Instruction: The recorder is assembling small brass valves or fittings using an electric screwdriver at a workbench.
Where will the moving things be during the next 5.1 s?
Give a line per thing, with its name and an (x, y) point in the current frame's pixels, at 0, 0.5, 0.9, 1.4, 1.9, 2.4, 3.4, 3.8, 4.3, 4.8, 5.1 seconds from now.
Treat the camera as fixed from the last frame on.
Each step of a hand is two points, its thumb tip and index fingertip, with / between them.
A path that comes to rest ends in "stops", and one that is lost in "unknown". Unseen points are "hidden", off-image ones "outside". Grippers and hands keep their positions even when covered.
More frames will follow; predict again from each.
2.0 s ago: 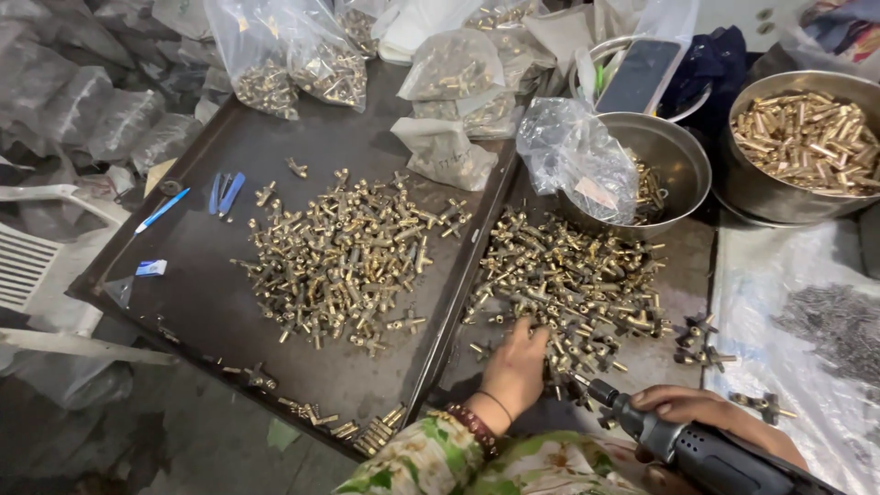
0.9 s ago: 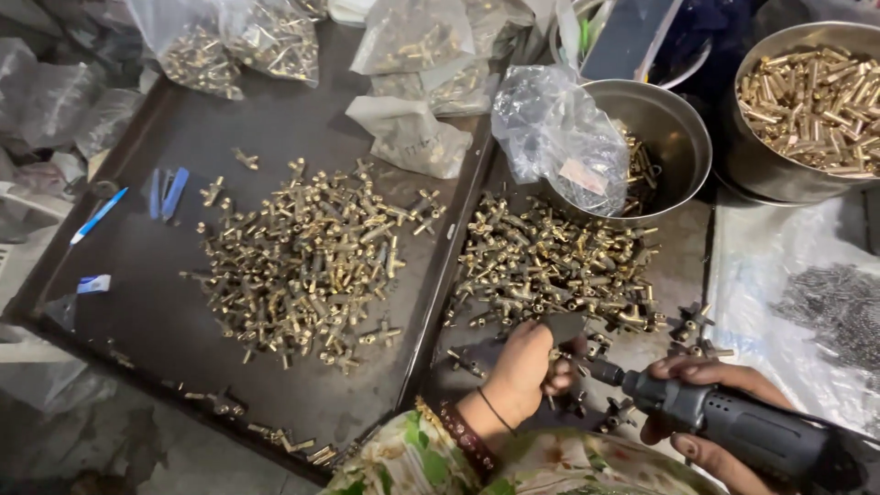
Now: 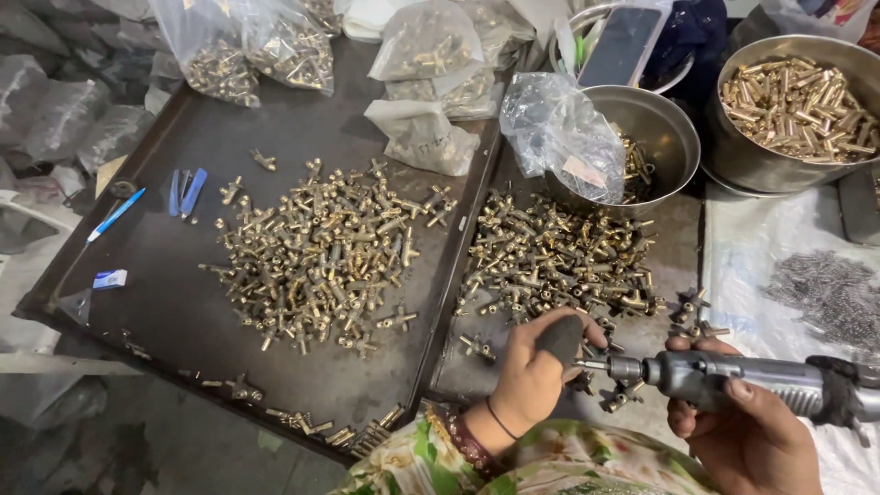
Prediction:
black electric screwdriver: (749, 382) (748, 381) (748, 385) (729, 392) (739, 400) (748, 406) (750, 456) (736, 435) (738, 432) (740, 433) (740, 441)
small brass valve: (477, 348) (477, 348) (477, 348) (503, 348) (532, 348) (558, 355) (561, 371) hidden hidden hidden hidden
small brass valve: hidden hidden hidden hidden hidden hidden hidden hidden (489, 316) (566, 358) (568, 352)
left hand: (574, 323)/(597, 344) (568, 343)/(595, 342) (567, 336)/(591, 336) (493, 354)/(480, 353) (526, 327)/(536, 320) (552, 316)/(573, 343) (574, 333)/(593, 360) (459, 272)/(455, 256) (487, 327)/(483, 307) (566, 322)/(588, 352) (561, 306)/(587, 352)
right hand: (737, 385)/(703, 346) (736, 381)/(700, 349) (733, 394)/(696, 352) (709, 410)/(683, 361) (709, 420)/(702, 364) (708, 426)/(703, 369) (692, 478)/(693, 421) (688, 449)/(693, 393) (689, 441)/(696, 390) (686, 448)/(698, 392) (682, 448)/(694, 398)

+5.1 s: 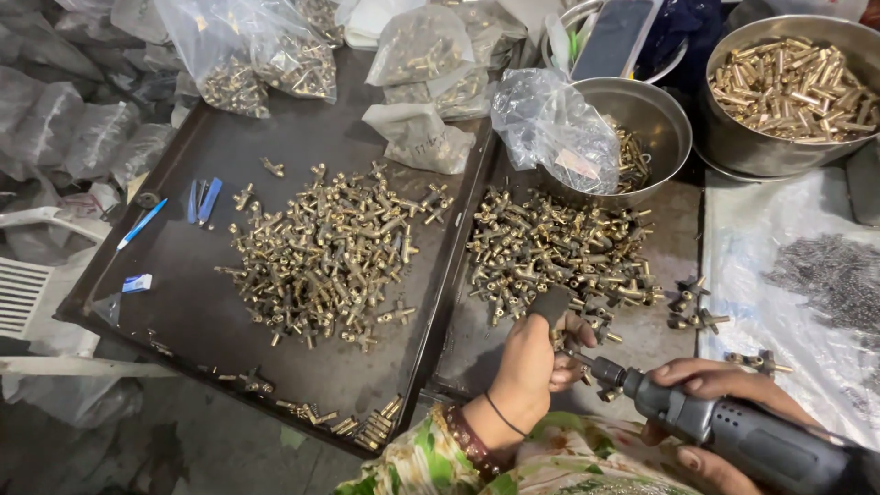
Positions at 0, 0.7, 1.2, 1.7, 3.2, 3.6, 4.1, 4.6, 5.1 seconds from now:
black electric screwdriver: (736, 429) (687, 453) (721, 440) (711, 437) (706, 417) (722, 413) (721, 418) (731, 432) (713, 455)
small brass valve: hidden hidden hidden hidden hidden (536, 311) (551, 351) (555, 351) (562, 365)
left hand: (555, 298)/(583, 343) (564, 321)/(585, 345) (489, 294)/(482, 281) (487, 329)/(495, 306) (515, 332)/(522, 305) (524, 328)/(535, 309) (552, 310)/(571, 341) (551, 309)/(574, 346) (566, 323)/(587, 348)
right hand: (678, 437)/(688, 387) (706, 476)/(659, 440) (684, 445)/(678, 407) (678, 441)/(669, 403) (663, 427)/(664, 379) (675, 423)/(683, 369) (675, 432)/(678, 374) (681, 450)/(683, 395) (696, 463)/(678, 428)

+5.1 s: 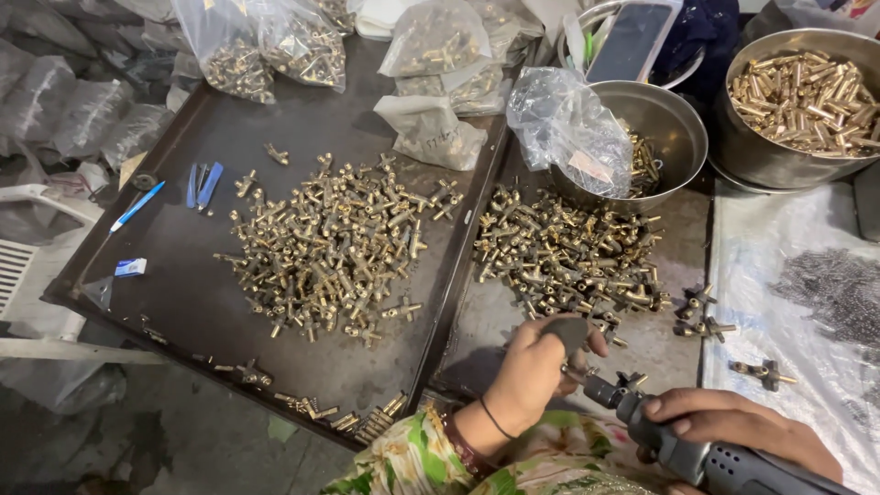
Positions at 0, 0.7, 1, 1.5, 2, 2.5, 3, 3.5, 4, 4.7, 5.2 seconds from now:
black electric screwdriver: (718, 461) (743, 447) (750, 438) (763, 421) (756, 420) (737, 412) (732, 402) (744, 412) (750, 412) (771, 403) (746, 401)
small brass valve: hidden hidden hidden hidden hidden (479, 320) (483, 333) (557, 347) (562, 346) hidden hidden
small brass valve: hidden hidden hidden hidden (535, 367) (535, 367) (535, 367) (535, 367) (535, 367) (535, 367) (552, 352)
left hand: (576, 324)/(596, 350) (567, 313)/(590, 342) (555, 330)/(590, 330) (562, 317)/(591, 326) (453, 265)/(448, 240) (505, 351)/(513, 349) (512, 369)/(518, 338) (560, 310)/(581, 338) (556, 302)/(592, 341) (528, 306)/(540, 298) (541, 373)/(548, 359)
right hand: (700, 468)/(684, 433) (688, 469)/(688, 411) (697, 459)/(702, 402) (716, 439)/(717, 378) (698, 433)/(716, 377) (693, 428)/(702, 373) (682, 422)/(694, 367) (691, 429)/(709, 372) (713, 437)/(712, 374) (727, 424)/(727, 367) (696, 418)/(706, 364)

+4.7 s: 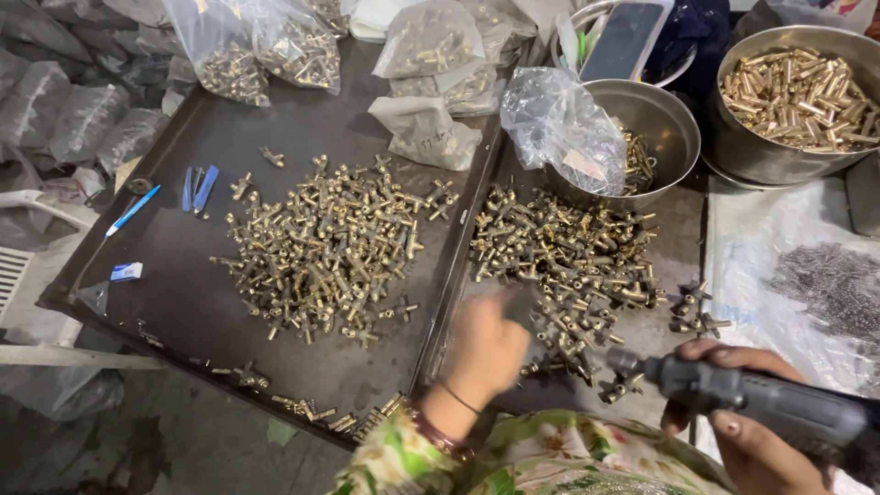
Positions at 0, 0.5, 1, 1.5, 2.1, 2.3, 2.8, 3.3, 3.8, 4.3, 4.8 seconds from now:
black electric screwdriver: (763, 399) (739, 397) (739, 406) (746, 411) (750, 372) (751, 377) (774, 379) (740, 394) (733, 408) (733, 434) (678, 458)
small brass valve: (538, 368) (550, 353) (561, 340) (563, 333) (573, 347) (578, 348) hidden hidden hidden hidden hidden
small brass valve: hidden hidden hidden hidden hidden hidden hidden (523, 336) (565, 343) (572, 346) (574, 350)
left hand: (522, 306)/(534, 297) (537, 372)/(544, 358) (560, 311)/(574, 313) (557, 292)/(583, 336) (563, 318)/(587, 321) (568, 324)/(586, 320) (489, 292)/(491, 262) (521, 327)/(532, 318) (571, 306)/(585, 340) (570, 313)/(588, 336) (572, 323)/(588, 342)
right hand: (721, 421)/(720, 364) (690, 415)/(699, 361) (684, 423)/(699, 367) (697, 430)/(704, 370) (723, 369)/(695, 336) (726, 380)/(693, 339) (739, 389)/(746, 339) (691, 407)/(699, 357) (681, 427)/(695, 374) (677, 441)/(687, 395) (708, 461)/(658, 447)

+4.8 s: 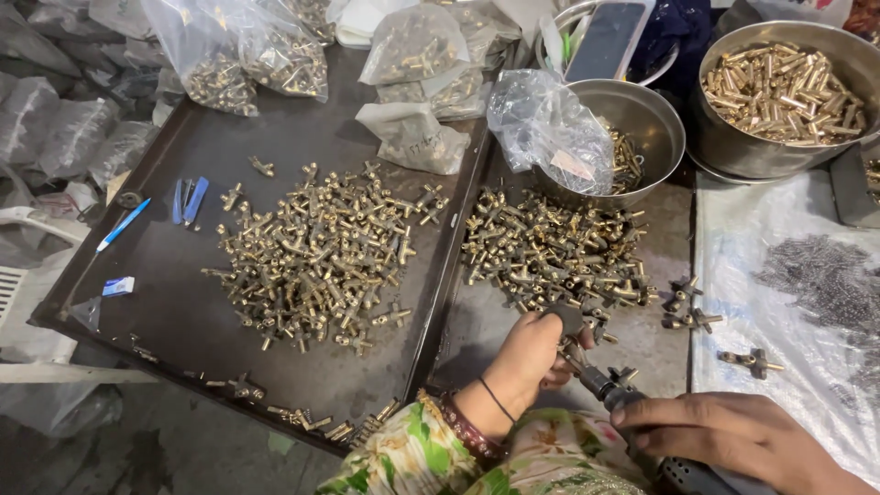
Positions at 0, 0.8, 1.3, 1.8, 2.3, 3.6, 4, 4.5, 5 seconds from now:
black electric screwdriver: (674, 456) (726, 427) (695, 442) (713, 430) (732, 427) (752, 378) (743, 388) (700, 409) (695, 403)
small brass valve: hidden hidden hidden (525, 343) (555, 349) (573, 364) hidden hidden hidden
small brass valve: hidden hidden hidden hidden (502, 301) (502, 301) (502, 301) (492, 307) (495, 345)
left hand: (566, 324)/(582, 343) (409, 241)/(402, 225) (542, 333)/(544, 326) (519, 319)/(528, 311) (557, 312)/(583, 349) (561, 350)/(599, 342) (422, 276)/(426, 257) (490, 326)/(481, 315) (485, 326)/(483, 312)
right hand: (703, 458)/(654, 446) (708, 441)/(696, 391) (668, 448)/(663, 406) (698, 432)/(677, 390) (684, 443)/(691, 387) (728, 383)/(696, 343) (711, 408)/(701, 356) (655, 431)/(657, 381) (646, 428)/(649, 374)

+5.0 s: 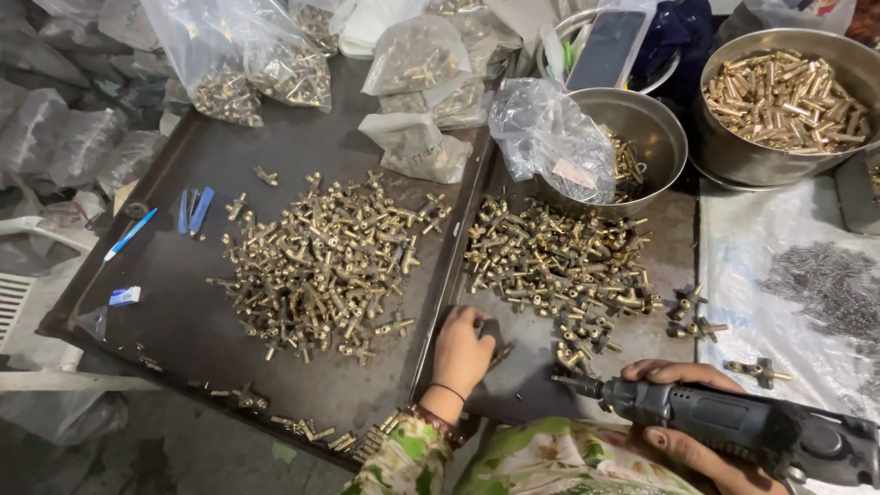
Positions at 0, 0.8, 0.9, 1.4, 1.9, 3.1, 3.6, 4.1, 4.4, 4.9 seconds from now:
black electric screwdriver: (698, 412) (711, 410) (717, 412) (723, 425) (721, 426) (719, 446) (723, 437) (702, 431) (695, 431) (714, 427)
small brass valve: (496, 352) (520, 336) (533, 345) (559, 350) (565, 346) (568, 355) hidden hidden hidden hidden
small brass valve: hidden hidden hidden hidden hidden hidden hidden hidden (522, 328) (563, 357)
left hand: (486, 333)/(485, 319) (520, 315)/(535, 316) (540, 315)/(549, 319) (562, 312)/(587, 347) (549, 297)/(582, 341) (560, 316)/(585, 329) (423, 257)/(416, 241) (516, 334)/(523, 310) (519, 347)/(525, 326) (561, 325)/(584, 335)
right hand: (649, 437)/(651, 383) (662, 425)/(669, 377) (669, 428)/(676, 375) (665, 430)/(679, 383) (667, 435)/(678, 386) (666, 460)/(672, 409) (672, 447)/(679, 393) (654, 440)/(664, 388) (651, 436)/(657, 388) (668, 435)/(676, 384)

